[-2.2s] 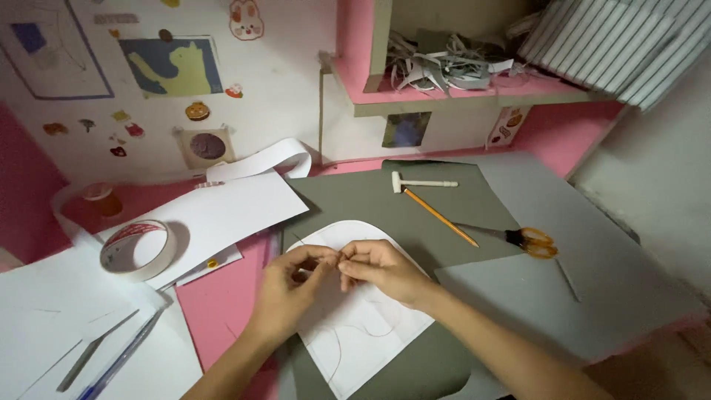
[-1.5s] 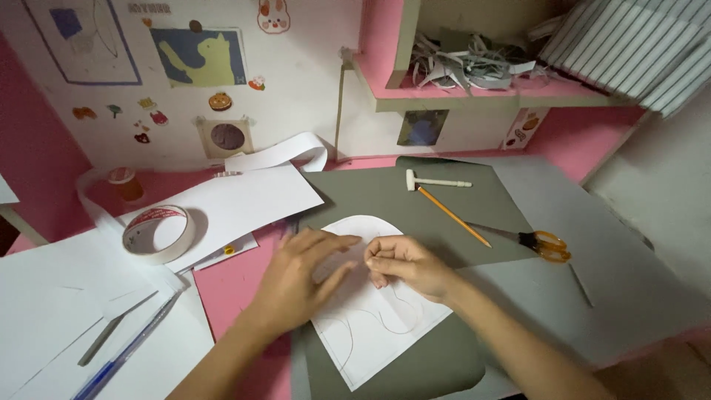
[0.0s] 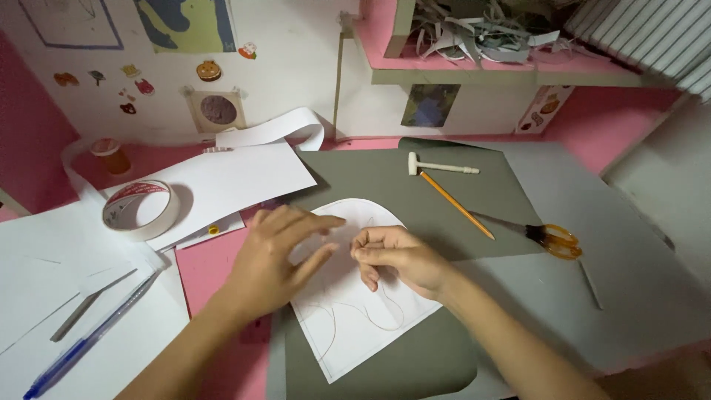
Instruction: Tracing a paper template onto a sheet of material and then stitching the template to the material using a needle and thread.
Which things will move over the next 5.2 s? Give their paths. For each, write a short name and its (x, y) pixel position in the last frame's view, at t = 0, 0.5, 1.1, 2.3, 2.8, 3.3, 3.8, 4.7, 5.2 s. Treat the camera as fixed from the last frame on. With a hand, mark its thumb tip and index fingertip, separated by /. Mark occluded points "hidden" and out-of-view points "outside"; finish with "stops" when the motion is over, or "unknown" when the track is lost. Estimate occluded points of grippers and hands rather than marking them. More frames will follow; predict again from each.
thin brown thread: (358, 308) (342, 295) (340, 290) (331, 309) (333, 300) (332, 302) (339, 300) (350, 316) (341, 306)
left hand: (331, 244)/(338, 226) (311, 228)/(312, 227) (337, 242)/(339, 240) (336, 253)/(338, 250) (340, 241)/(350, 241) (347, 246)/(352, 243) (333, 234)/(338, 235) (363, 264)/(370, 268) (331, 265)/(353, 257)
right hand: (357, 253)/(354, 260) (360, 261)/(357, 263) (357, 245)/(344, 244) (360, 243)/(348, 243) (361, 243)/(352, 248) (359, 240)/(350, 245) (353, 244)/(341, 239) (360, 244)/(349, 248) (364, 241)/(357, 245)

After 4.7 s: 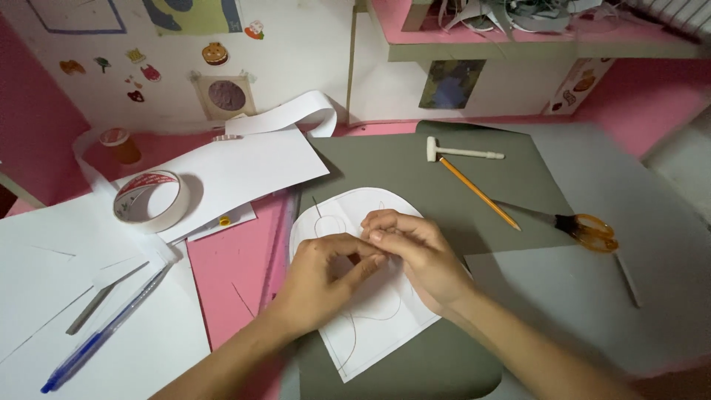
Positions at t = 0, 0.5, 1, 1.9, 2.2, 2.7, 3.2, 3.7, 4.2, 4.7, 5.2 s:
left hand: (378, 259)/(385, 263) (343, 260)/(367, 251) (360, 234)/(365, 235) (378, 264)/(377, 277) (376, 271)/(381, 274) (359, 241)/(371, 225) (356, 236)/(366, 228) (350, 241)/(358, 238) (330, 235)/(340, 214) (348, 231)/(352, 237) (345, 222)/(348, 230)
right hand: (375, 237)/(363, 241) (378, 233)/(371, 238) (366, 239)/(358, 250) (381, 233)/(377, 240) (382, 230)/(378, 238) (371, 239)/(361, 250) (370, 243)/(358, 250) (372, 246)/(359, 248) (375, 241)/(363, 240) stops

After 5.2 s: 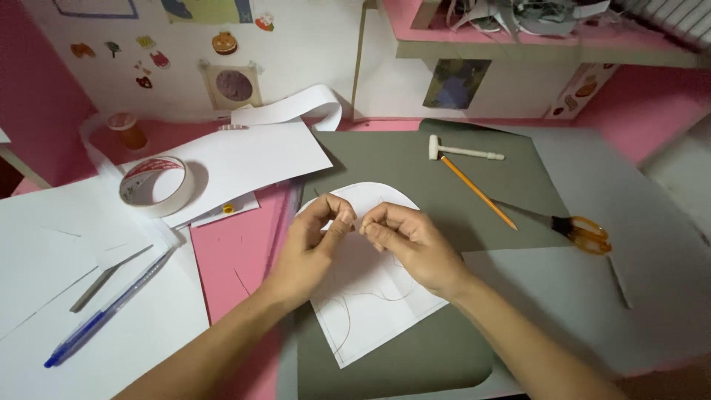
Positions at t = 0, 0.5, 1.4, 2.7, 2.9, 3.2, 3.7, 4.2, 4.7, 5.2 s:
orange-handled scissors: (561, 226) (561, 226) (575, 204) (412, 279) (414, 278) (409, 274) (412, 275) (598, 219) (543, 245) (543, 245)
thin brown thread: (361, 292) (342, 288) (345, 291) (343, 308) (345, 309) (345, 312) (344, 314) (335, 321) (341, 283) (371, 248)
left hand: (349, 213)/(352, 222) (358, 220)/(363, 215) (351, 227)/(356, 209) (358, 235)/(361, 227) (357, 236)/(362, 230) (353, 233)/(357, 226) (357, 235)/(358, 228) (301, 208)/(320, 218) (325, 106)/(334, 111) outside
right hand: (370, 226)/(360, 233) (361, 230)/(355, 224) (605, 217)/(601, 213) (409, 315)/(407, 264) (411, 313)/(406, 264) (407, 307)/(404, 258) (411, 303)/(407, 256) (568, 226)/(636, 192) (382, 263)/(406, 190) (426, 208)/(395, 177)

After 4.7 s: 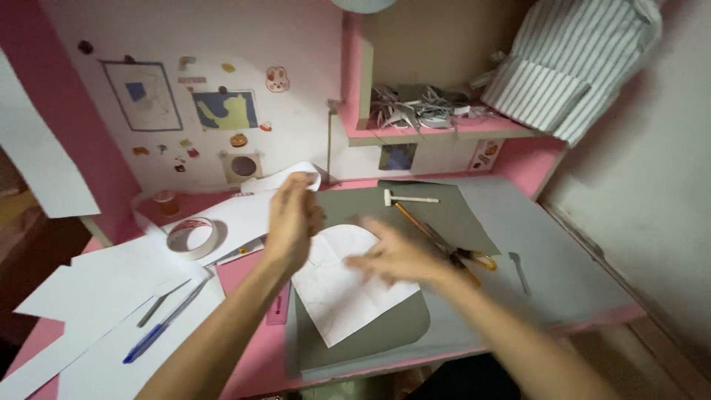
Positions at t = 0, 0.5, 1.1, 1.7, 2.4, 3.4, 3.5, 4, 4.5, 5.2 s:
white arch-shaped paper template: (345, 280) (345, 280) (345, 280) (345, 280) (345, 280) (345, 280) (349, 281) (327, 227) (309, 200) (315, 232)
sewing needle: hidden hidden hidden (320, 204) hidden hidden hidden (404, 175) (400, 155) (353, 273)
thin brown thread: (322, 272) (338, 255) (158, 358) (304, 215) (385, 221) hidden hidden hidden hidden hidden
left hand: (308, 181)/(313, 184) (88, 290)/(88, 311) (67, 316)/(77, 326) (286, 221)/(281, 200) (348, 247)/(342, 272) (368, 321)/(371, 293) (389, 326)/(388, 297) (308, 229)/(309, 226) (313, 229)/(324, 220) (327, 273)/(333, 274)
right hand: (345, 264)/(361, 225) (371, 232)/(354, 217) (340, 239)/(331, 241) (327, 202)/(317, 200) (430, 171)/(424, 170) (649, 170)/(631, 161) (641, 169)/(622, 163) (413, 178)/(403, 170) (406, 163)/(400, 152) (352, 266)/(355, 269)

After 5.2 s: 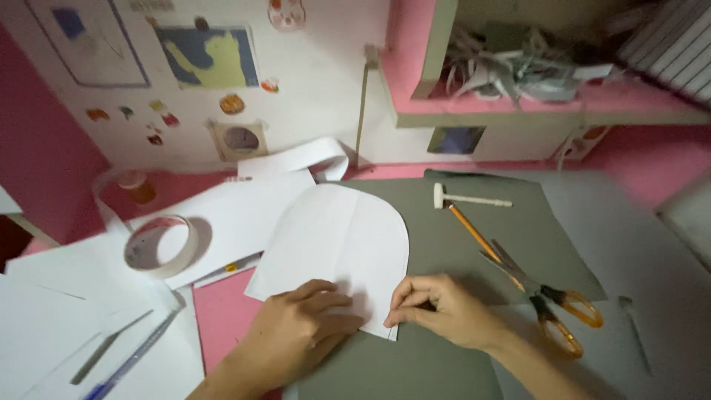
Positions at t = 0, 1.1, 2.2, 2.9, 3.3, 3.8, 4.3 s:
left hand: (352, 325)/(360, 325) (342, 319)/(357, 321) (338, 317)/(359, 319) (339, 315)/(367, 306) (343, 312)/(363, 313) (345, 310)/(370, 313) (348, 314)/(364, 313)
right hand: (389, 315)/(394, 317) (390, 316)/(398, 319) (392, 316)/(402, 310) (389, 321)/(402, 318) (393, 317)/(409, 332) (394, 318)/(409, 331) (395, 310)/(416, 325)

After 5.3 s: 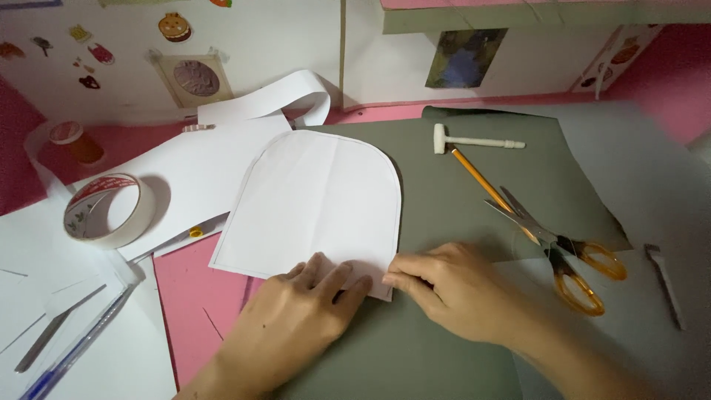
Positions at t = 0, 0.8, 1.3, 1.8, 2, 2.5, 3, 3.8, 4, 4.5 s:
white arch-shaped paper template: (318, 209) (332, 201) (337, 208) (334, 207) (334, 205) (337, 218) (331, 217) (330, 216) (334, 214) (330, 207)
sewing needle: hidden hidden hidden hidden (382, 280) (383, 285) (388, 273) (351, 304) (351, 307) (335, 303)
left hand: (326, 283)/(353, 279) (326, 277)/(339, 289) (358, 285)/(352, 294) (347, 282)/(356, 288) (361, 295)/(357, 286) (368, 302)/(376, 303) (362, 293)/(367, 296) (353, 280)/(366, 282) (349, 289)/(370, 290) (319, 263)/(329, 269)
right hand: (391, 278)/(415, 291) (381, 284)/(400, 299) (379, 285)/(383, 301) (381, 284)/(387, 301) (381, 271)/(402, 298) (382, 264)/(392, 296) (385, 266)/(395, 283) (354, 282)/(348, 284) (355, 285)/(346, 291) (352, 382)/(331, 354)

